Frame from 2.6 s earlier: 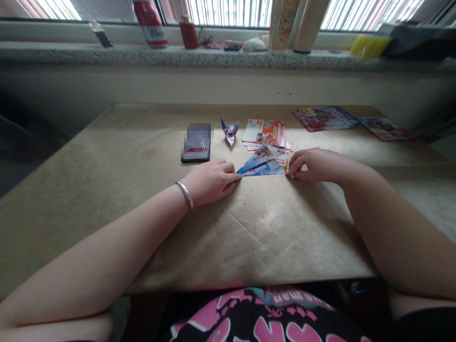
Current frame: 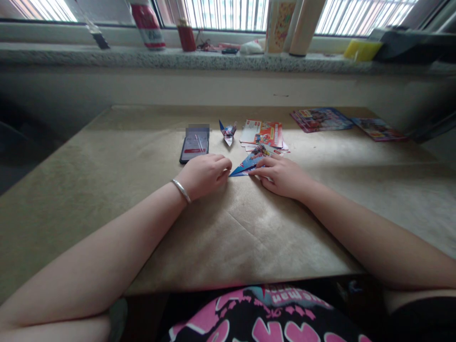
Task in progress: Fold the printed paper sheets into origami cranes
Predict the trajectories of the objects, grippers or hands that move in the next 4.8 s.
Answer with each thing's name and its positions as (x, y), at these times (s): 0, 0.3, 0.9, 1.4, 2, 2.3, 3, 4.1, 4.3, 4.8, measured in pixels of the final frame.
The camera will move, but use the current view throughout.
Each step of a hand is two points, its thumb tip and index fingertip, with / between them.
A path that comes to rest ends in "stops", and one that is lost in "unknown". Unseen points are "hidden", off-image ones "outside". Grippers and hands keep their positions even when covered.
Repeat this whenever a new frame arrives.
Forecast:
blue and orange printed origami sheet: (254, 161) (250, 163) (255, 174) (259, 175) (257, 162) (258, 160) (256, 163) (250, 173) stops
left hand: (229, 171)/(229, 170) (234, 175)/(233, 174) (245, 174)/(238, 175) (242, 175)/(238, 177) (233, 171)/(230, 173) (229, 170)/(227, 173) (229, 177)/(223, 181) (233, 179)/(245, 171) (234, 180)/(244, 172) (239, 187)/(244, 173)
right hand: (261, 177)/(248, 175) (257, 176)/(250, 172) (250, 174)/(248, 175) (255, 173)/(253, 174) (269, 165)/(268, 167) (275, 163)/(274, 164) (283, 160)/(280, 160) (267, 168)/(263, 166) (269, 164)/(266, 164) (277, 168)/(272, 175)

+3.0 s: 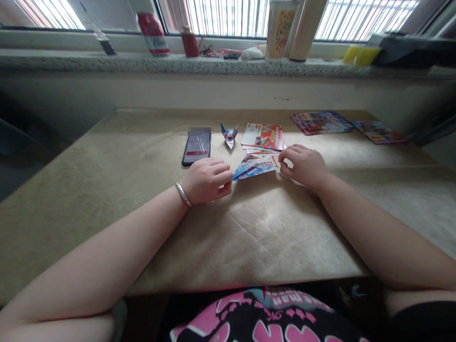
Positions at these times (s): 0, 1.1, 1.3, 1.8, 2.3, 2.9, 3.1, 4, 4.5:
blue and orange printed origami sheet: (256, 165) (251, 175) (251, 173) (251, 176) (252, 177) (254, 177) (253, 178) (249, 177) (248, 177)
left hand: (230, 180)/(225, 183) (234, 181)/(246, 173) (235, 183)/(245, 174) (240, 189)/(245, 176) (240, 186)/(246, 169) (251, 174)/(250, 157) (246, 174)/(250, 157) (232, 178)/(244, 173) (228, 182)/(241, 176)
right hand: (283, 163)/(281, 163) (268, 170)/(264, 168) (270, 167)/(267, 167) (277, 171)/(273, 178) (263, 180)/(257, 173) (261, 185)/(256, 172) (261, 185)/(257, 171) (268, 182)/(254, 175) (271, 184)/(262, 184)

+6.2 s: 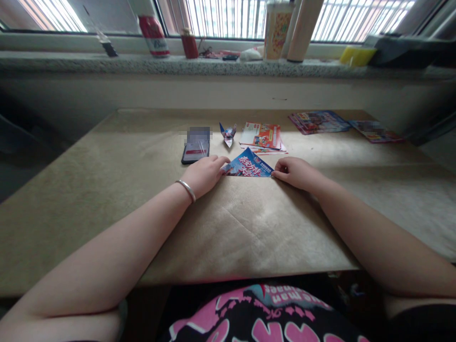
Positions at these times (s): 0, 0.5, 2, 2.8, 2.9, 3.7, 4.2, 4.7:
left hand: (224, 170)/(229, 164) (223, 170)/(229, 170) (241, 193)/(246, 189) (235, 172)/(232, 174) (234, 171)/(231, 173) (235, 178)/(237, 175) stops
right hand: (272, 174)/(278, 176) (272, 177)/(271, 178) (264, 184)/(259, 184) (263, 183)/(254, 179) (263, 183)/(252, 178) (260, 178)/(251, 176) stops

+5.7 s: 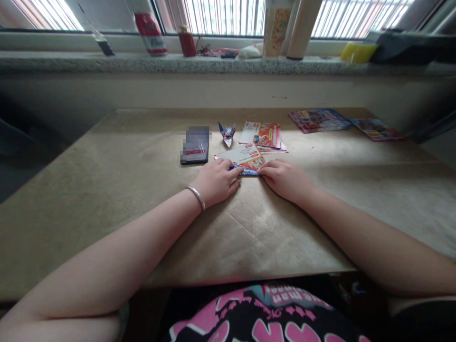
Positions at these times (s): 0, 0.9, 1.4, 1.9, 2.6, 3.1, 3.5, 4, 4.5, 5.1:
left hand: (240, 181)/(243, 170) (241, 182)/(243, 169) (242, 183)/(246, 170) (249, 190)/(252, 172) (250, 190)/(254, 174) (251, 189)/(253, 174) (252, 189)/(254, 174) stops
right hand: (264, 175)/(258, 176) (264, 176)/(260, 177) (264, 175)/(260, 177) (264, 175)/(259, 176) (265, 176)/(260, 177) (276, 171)/(267, 173) (271, 175)/(262, 176) (272, 177)/(264, 178) (279, 178)/(271, 180) (278, 170)/(270, 174)

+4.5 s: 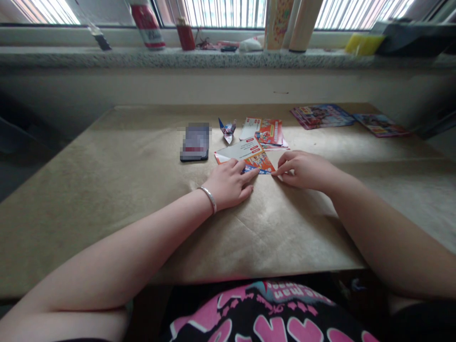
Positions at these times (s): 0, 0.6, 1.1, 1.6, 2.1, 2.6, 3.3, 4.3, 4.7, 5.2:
left hand: (255, 187)/(258, 170) (255, 187)/(259, 170) (254, 187)/(259, 174) (249, 185)/(256, 174) (237, 178)/(239, 178) (223, 177)/(225, 181) (232, 172)/(231, 171) (241, 171)/(241, 173) (251, 173)/(246, 175) (251, 172)/(246, 175)
right hand: (281, 175)/(273, 177) (280, 167)/(272, 171) (270, 177)/(265, 179) (266, 175)/(265, 178) (267, 175)/(266, 178) (267, 175)/(265, 178) (267, 174)/(267, 174) (259, 175)/(256, 175) stops

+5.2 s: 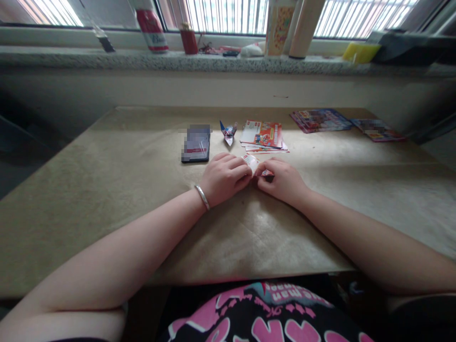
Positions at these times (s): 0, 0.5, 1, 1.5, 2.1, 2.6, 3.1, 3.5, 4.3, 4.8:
blue and orange printed origami sheet: (253, 164) (251, 163) (251, 160) (252, 163) (253, 161) (254, 164) (254, 163) (254, 164) (254, 169) (257, 175)
left hand: (252, 175)/(247, 177) (239, 164)/(236, 167) (234, 163)/(232, 165) (237, 170)/(236, 172) (240, 167)/(239, 168) (246, 173)/(247, 174) (248, 173)/(250, 173) (242, 169)/(242, 171) (230, 164)/(232, 164) (241, 181)/(249, 171)
right hand: (260, 179)/(257, 177) (270, 174)/(266, 173) (275, 170)/(275, 169) (277, 170)/(276, 167) (271, 168)/(268, 169) (260, 177)/(262, 178) (258, 178)/(258, 180) (260, 177)/(259, 180) (270, 184)/(272, 185) (271, 171)/(265, 171)

